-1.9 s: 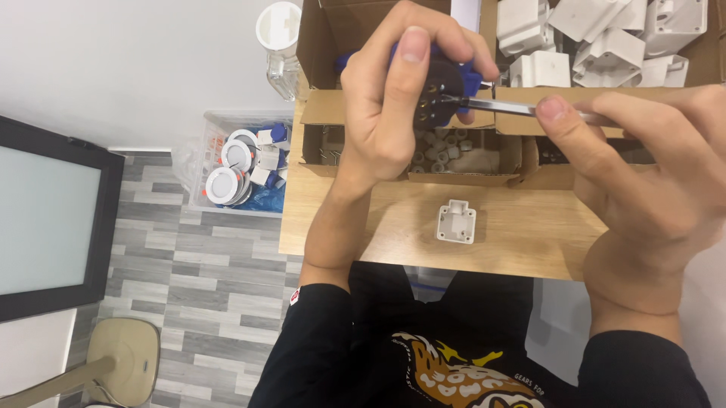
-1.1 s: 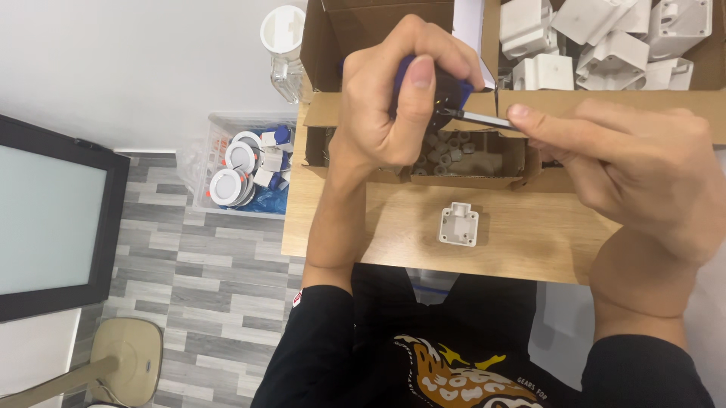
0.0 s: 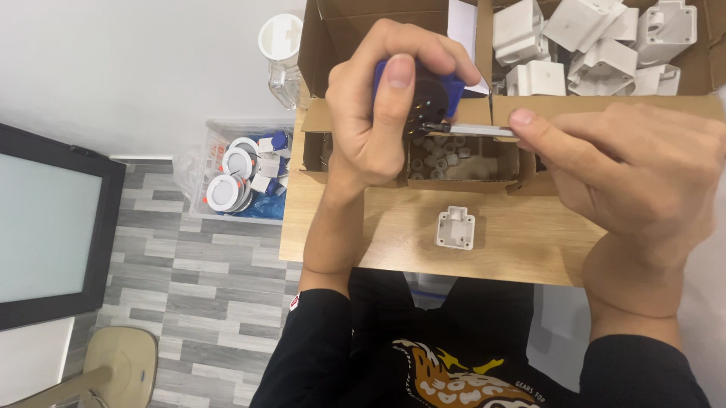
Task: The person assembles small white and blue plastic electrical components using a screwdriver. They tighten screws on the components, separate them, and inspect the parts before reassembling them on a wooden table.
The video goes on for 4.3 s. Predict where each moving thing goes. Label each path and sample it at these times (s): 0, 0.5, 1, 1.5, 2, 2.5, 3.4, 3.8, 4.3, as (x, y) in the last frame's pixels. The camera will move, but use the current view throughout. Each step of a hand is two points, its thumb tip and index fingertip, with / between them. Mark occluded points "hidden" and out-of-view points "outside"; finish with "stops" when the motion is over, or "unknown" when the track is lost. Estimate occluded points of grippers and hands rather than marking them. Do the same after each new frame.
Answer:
blue socket with hinged lid and black back: (425, 97) (421, 87) (413, 91) (433, 96) (434, 97) (417, 93) (433, 97) (423, 98) (399, 91)
orange-handled screwdriver: (508, 133) (493, 127) (525, 121) (523, 121) (508, 129) (534, 110) (530, 113) (503, 119) (535, 109)
left hand: (403, 58)/(445, 69) (402, 51)/(437, 71) (391, 55)/(434, 61) (422, 55)/(459, 69) (419, 64)/(457, 78) (401, 64)/(437, 69) (424, 67)/(457, 75) (410, 66)/(444, 74) (379, 62)/(414, 63)
right hand: (559, 102)/(516, 120) (513, 123)/(495, 119) (536, 112)/(535, 104) (546, 98)/(532, 106) (520, 135)/(511, 114) (538, 105)/(543, 95) (541, 93)/(538, 100) (517, 114)/(506, 108) (541, 105)/(543, 91)

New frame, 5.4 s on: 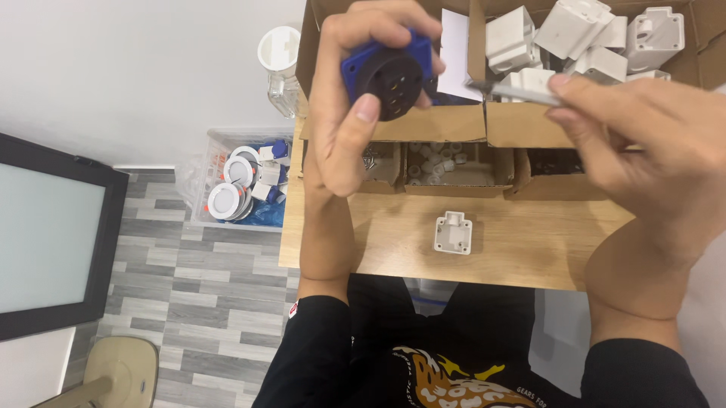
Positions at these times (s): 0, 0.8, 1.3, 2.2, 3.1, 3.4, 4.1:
blue socket with hinged lid and black back: (389, 77) (460, 108) (476, 104) (516, 120) (526, 119) (522, 137) (505, 161)
orange-handled screwdriver: (549, 100) (598, 133) (580, 184) (585, 175) (706, 131) (648, 188) (586, 209)
left hand: (375, 101)/(399, 45) (504, 158)/(476, 48) (516, 142)/(507, 40) (500, 106)/(556, 41) (494, 105)/(560, 85) (492, 110)/(562, 89) (489, 163)/(564, 108)
right hand: (553, 99)/(558, 82) (562, 135)/(617, 72) (510, 161)/(566, 104) (517, 172)/(549, 91) (646, 108)/(598, 67) (561, 187)/(582, 115) (478, 188)/(549, 139)

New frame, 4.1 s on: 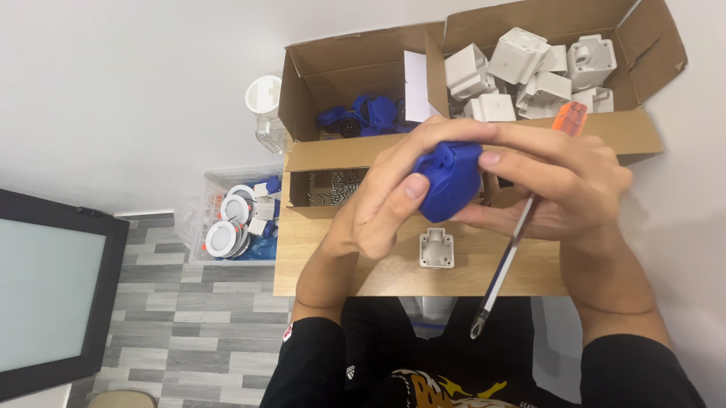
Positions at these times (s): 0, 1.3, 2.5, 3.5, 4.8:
blue socket with hinged lid and black back: (448, 179) (460, 169) (466, 155) (446, 154) (358, 78)
orange-handled screwdriver: (526, 215) (547, 218) (553, 215) (537, 212) (440, 255)
left hand: (421, 181)/(483, 132) (480, 187)/(471, 123) (457, 185)/(453, 100) (439, 183)/(445, 117) (366, 93)/(361, 47)
right hand: (437, 205)/(485, 158) (485, 189)/(501, 147) (497, 179)/(518, 134) (502, 150)/(485, 161) (432, 273)/(423, 245)

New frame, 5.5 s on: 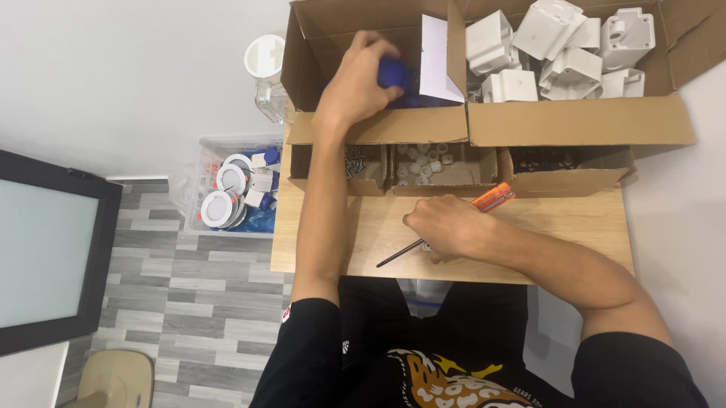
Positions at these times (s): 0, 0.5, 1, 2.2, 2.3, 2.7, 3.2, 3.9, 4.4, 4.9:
orange-handled screwdriver: (436, 233) (438, 228) (545, 205) (585, 210) (583, 208) (577, 213) (571, 212) (565, 211) (550, 214) (542, 208)
white plastic socket housing: (428, 245) (431, 239) (509, 156) (602, 161) (596, 162) (573, 165) (554, 169) (536, 165) (521, 169) (511, 167)
left hand: (400, 97)/(395, 59) (381, 51)/(391, 45) (453, 95)/(456, 76) (469, 195)/(493, 95) (467, 194)/(494, 98) (470, 195)/(495, 105) (467, 191)/(493, 109) (480, 201)/(496, 108) (487, 193)/(496, 113) (500, 190)/(501, 106)
right hand: (440, 256)/(426, 232) (440, 241)/(433, 227) (492, 192)/(482, 141) (498, 194)/(546, 107) (492, 190)/(543, 112) (493, 184)/(544, 120) (486, 180)/(540, 122) (485, 179)/(538, 123) (473, 189)/(520, 130) (479, 181)/(508, 134)

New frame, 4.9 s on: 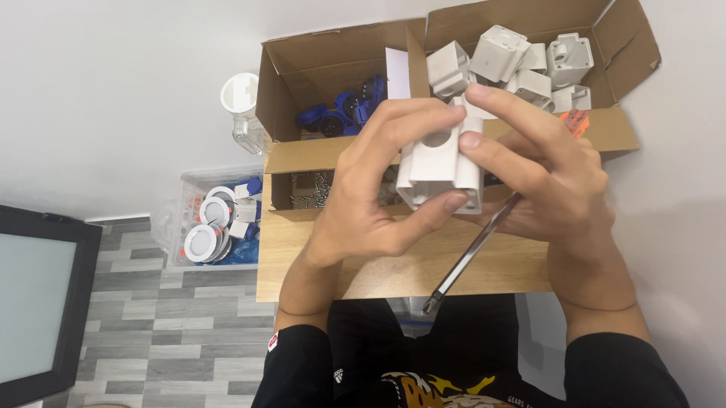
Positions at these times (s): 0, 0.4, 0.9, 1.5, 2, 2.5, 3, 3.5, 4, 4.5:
orange-handled screwdriver: (505, 209) (502, 210) (494, 216) (492, 215) (491, 216) (492, 216) (500, 217) (511, 225) (515, 225) (519, 228)
white plastic socket housing: (441, 161) (439, 162) (434, 164) (432, 163) (432, 164) (432, 164) (439, 159) (427, 150) (436, 162) (445, 173)
left hand: (463, 193)/(454, 117) (457, 189)/(460, 113) (461, 189)/(460, 123) (462, 189)/(460, 123) (461, 191)/(461, 128) (458, 192)/(460, 124) (457, 222)/(433, 79) (447, 212)/(421, 108) (445, 205)/(417, 126) (449, 216)/(417, 150)
right hand: (446, 188)/(467, 143) (447, 177)/(464, 142) (454, 178)/(460, 144) (452, 180)/(458, 143) (455, 178)/(457, 147) (453, 180)/(458, 144) (451, 193)/(469, 149) (449, 190)/(478, 162) (453, 191)/(480, 168) (483, 200)/(487, 181)

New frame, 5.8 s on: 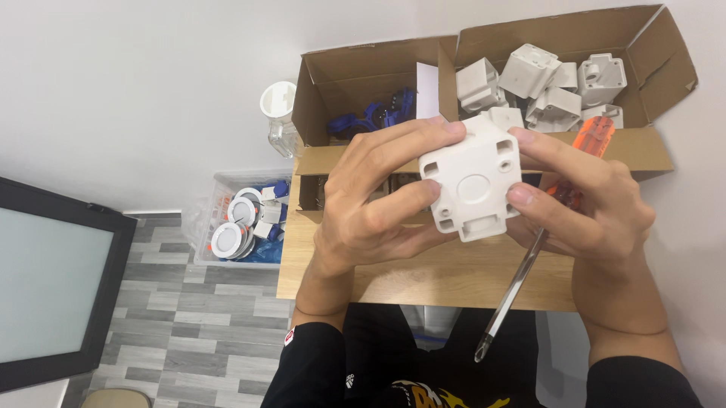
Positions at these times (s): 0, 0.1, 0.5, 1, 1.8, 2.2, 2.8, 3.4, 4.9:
orange-handled screwdriver: (541, 237) (541, 237) (542, 236) (540, 239) (540, 239) (538, 238) (534, 241) (528, 248) (528, 274)
white plastic socket housing: (472, 179) (471, 179) (474, 178) (474, 179) (474, 181) (477, 183) (479, 186) (469, 179) (443, 200)
left hand: (470, 220)/(433, 190) (469, 219)/(434, 190) (476, 220)/(434, 190) (477, 225)/(435, 188) (487, 229)/(438, 180) (486, 232)/(440, 173) (482, 217)/(451, 179) (454, 251)/(463, 187) (451, 252)/(450, 247)
right hand: (513, 201)/(515, 190) (515, 202)/(516, 191) (515, 200)/(516, 190) (510, 201)/(518, 188) (514, 199)/(519, 192) (515, 194)/(520, 192) (516, 200)/(500, 203) (501, 200)/(483, 208) (490, 208)/(464, 235)

